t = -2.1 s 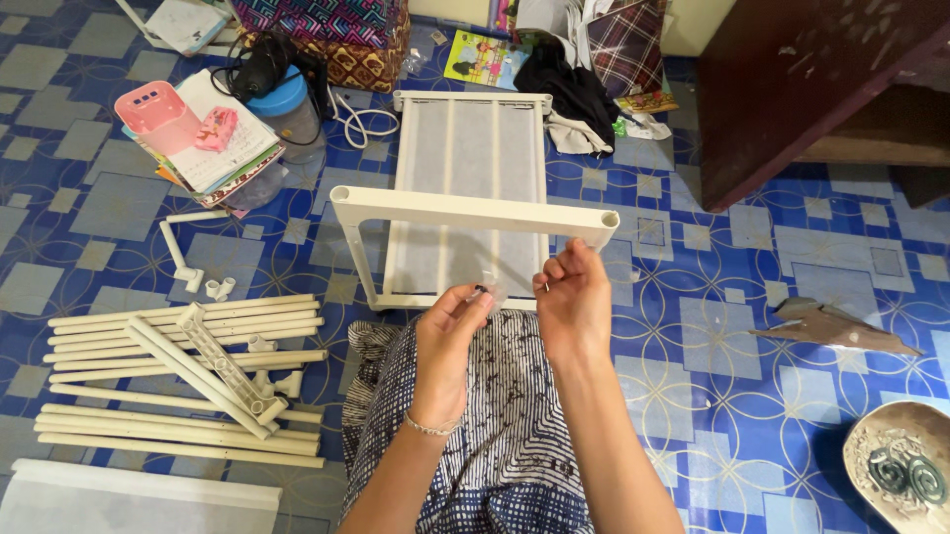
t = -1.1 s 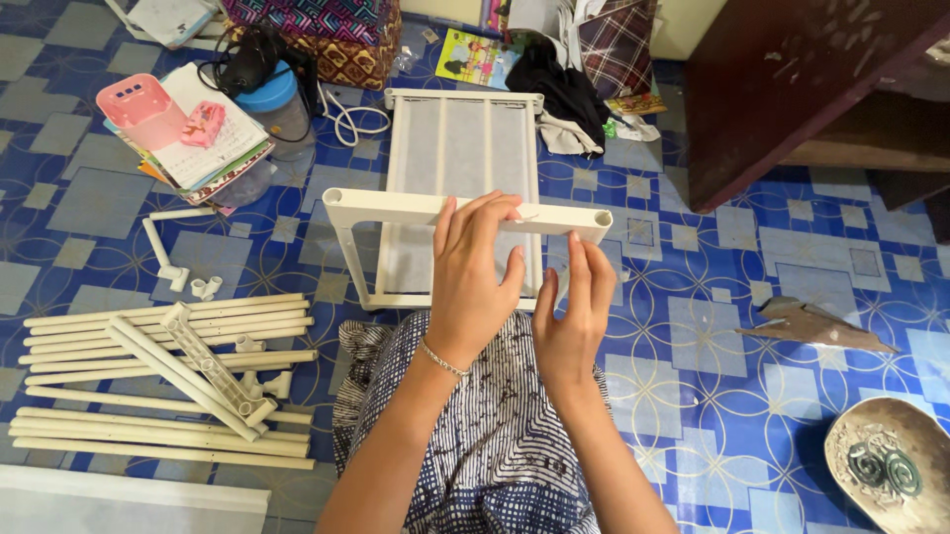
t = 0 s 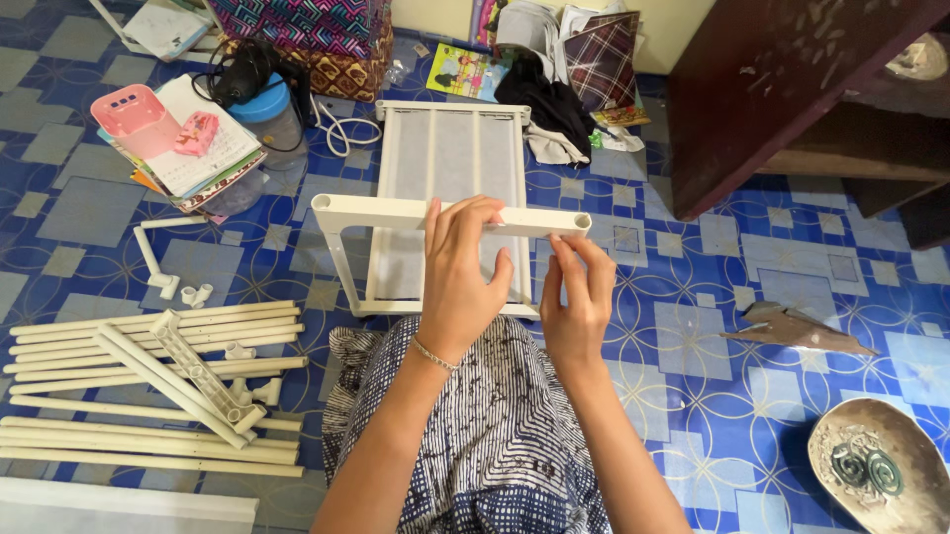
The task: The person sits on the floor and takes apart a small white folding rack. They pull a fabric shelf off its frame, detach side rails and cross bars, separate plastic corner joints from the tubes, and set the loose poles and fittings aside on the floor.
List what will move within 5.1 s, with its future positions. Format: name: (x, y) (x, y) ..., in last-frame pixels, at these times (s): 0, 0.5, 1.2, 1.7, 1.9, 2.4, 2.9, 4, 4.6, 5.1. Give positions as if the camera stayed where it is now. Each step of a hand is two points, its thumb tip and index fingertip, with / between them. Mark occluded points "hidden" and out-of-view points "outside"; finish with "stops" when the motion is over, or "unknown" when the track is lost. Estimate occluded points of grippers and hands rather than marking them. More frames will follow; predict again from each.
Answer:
small clear plastic scrap: hidden hidden hidden hidden hidden hidden hidden (452, 307) (415, 325) (392, 350)
left hand: (505, 251)/(499, 212) (503, 254)/(497, 223) (505, 256)/(501, 221) (504, 257)/(500, 220) (506, 258)/(502, 217) (505, 260)/(504, 218) (505, 257)/(501, 218) (451, 325)/(450, 305) (405, 339)/(411, 328) (396, 364)/(399, 357)
right hand: (556, 258)/(556, 237) (555, 257)/(565, 244) (561, 238)/(563, 241) (560, 268)/(573, 263) (578, 254)/(563, 261) (554, 250)/(545, 257) (549, 276)/(550, 281) (457, 326)/(458, 309) (425, 340)/(417, 324) (396, 377)/(393, 359)

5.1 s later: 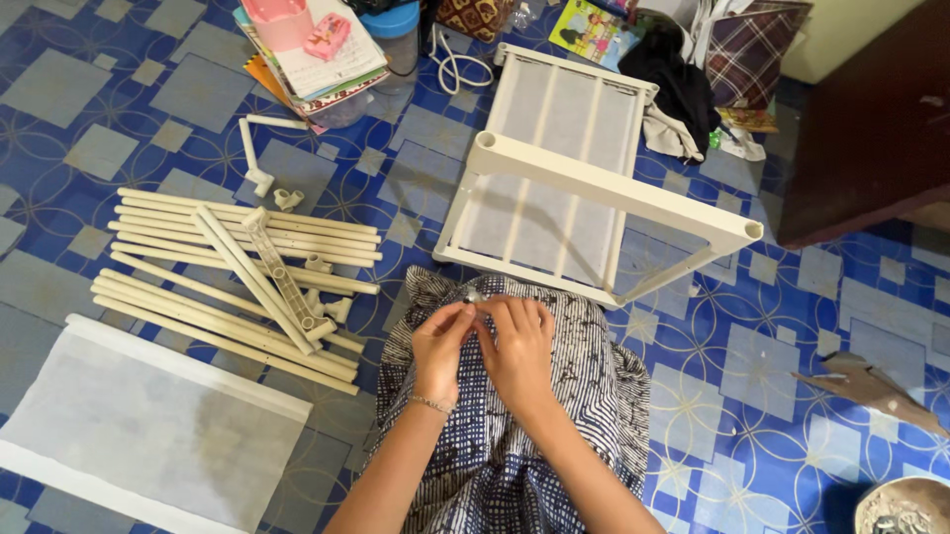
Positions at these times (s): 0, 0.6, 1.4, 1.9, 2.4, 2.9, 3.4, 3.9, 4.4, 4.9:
small clear plastic scrap: (473, 297) (492, 287) (567, 282) (568, 281) (567, 283) (581, 276) (586, 273) (579, 277) (589, 271) (691, 275)
left hand: (469, 311)/(472, 305) (483, 294)/(436, 236) (554, 299)/(558, 277) (559, 283)/(561, 266) (567, 296)/(560, 253) (568, 281)/(566, 267) (581, 292)/(582, 269) (574, 287)/(564, 266) (579, 277)/(575, 266) (637, 299)/(636, 245)
right hand: (477, 324)/(481, 306) (502, 294)/(508, 274) (577, 285)/(591, 269) (579, 289)/(593, 270) (577, 290)/(585, 266) (602, 285)/(609, 274) (594, 284)/(598, 274) (588, 288)/(587, 275) (599, 278)/(609, 259) (693, 289)/(704, 284)

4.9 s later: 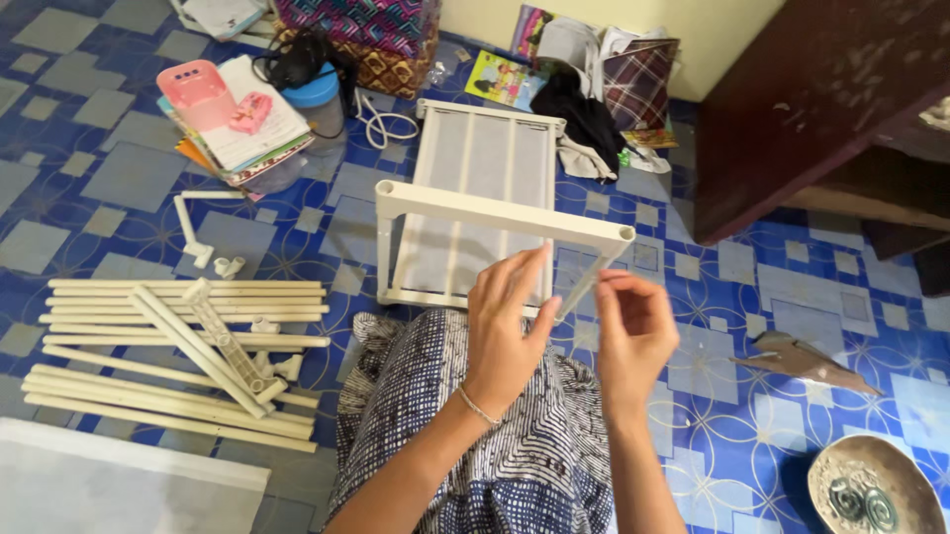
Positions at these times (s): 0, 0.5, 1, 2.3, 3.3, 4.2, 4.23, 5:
white plastic cross bar with end sockets: (505, 214) (505, 214) (527, 203) (479, 200) (486, 213) (500, 220) (500, 219) (512, 191)
left hand: (554, 304)/(542, 256) (522, 226)/(512, 221) (579, 268)/(562, 230) (599, 239)/(583, 218) (366, 192)/(368, 171) (400, 217)/(412, 231) (400, 217)/(412, 233) (404, 211)/(415, 239)
right hand: (603, 288)/(611, 282) (648, 276)/(678, 233) (573, 260)/(568, 258) (585, 256)/(560, 265) (430, 260)/(431, 254) (375, 210)/(390, 195) (375, 210)/(390, 195) (366, 192)/(385, 170)

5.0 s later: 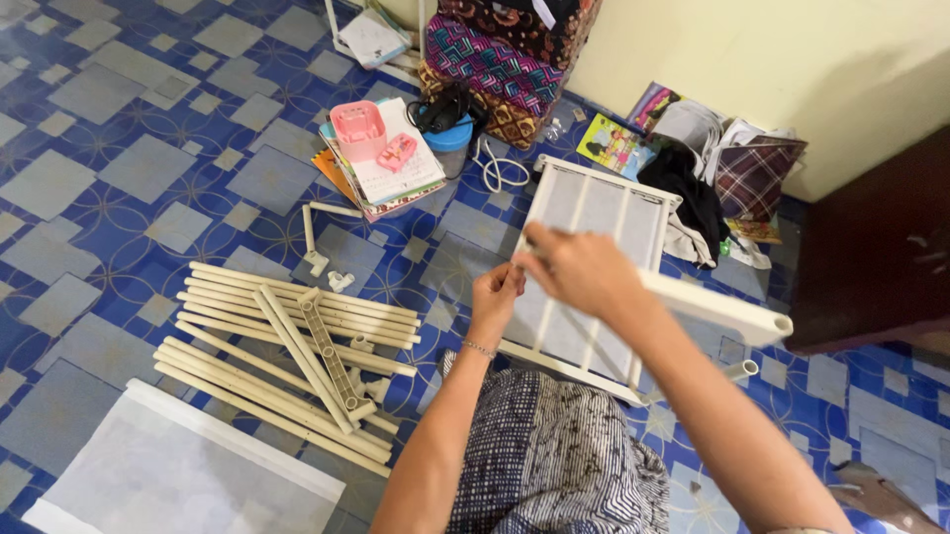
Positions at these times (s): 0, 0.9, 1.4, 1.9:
white plastic cross bar with end sockets: (658, 288) (433, 323) (318, 370) (299, 373)
left hand: (519, 266)/(519, 293) (439, 351)/(450, 335) (324, 379)/(321, 364) (313, 387)/(298, 371)
right hand: (514, 256)/(535, 239) (435, 223)/(427, 227) (340, 392)/(338, 360) (369, 425)/(366, 399)

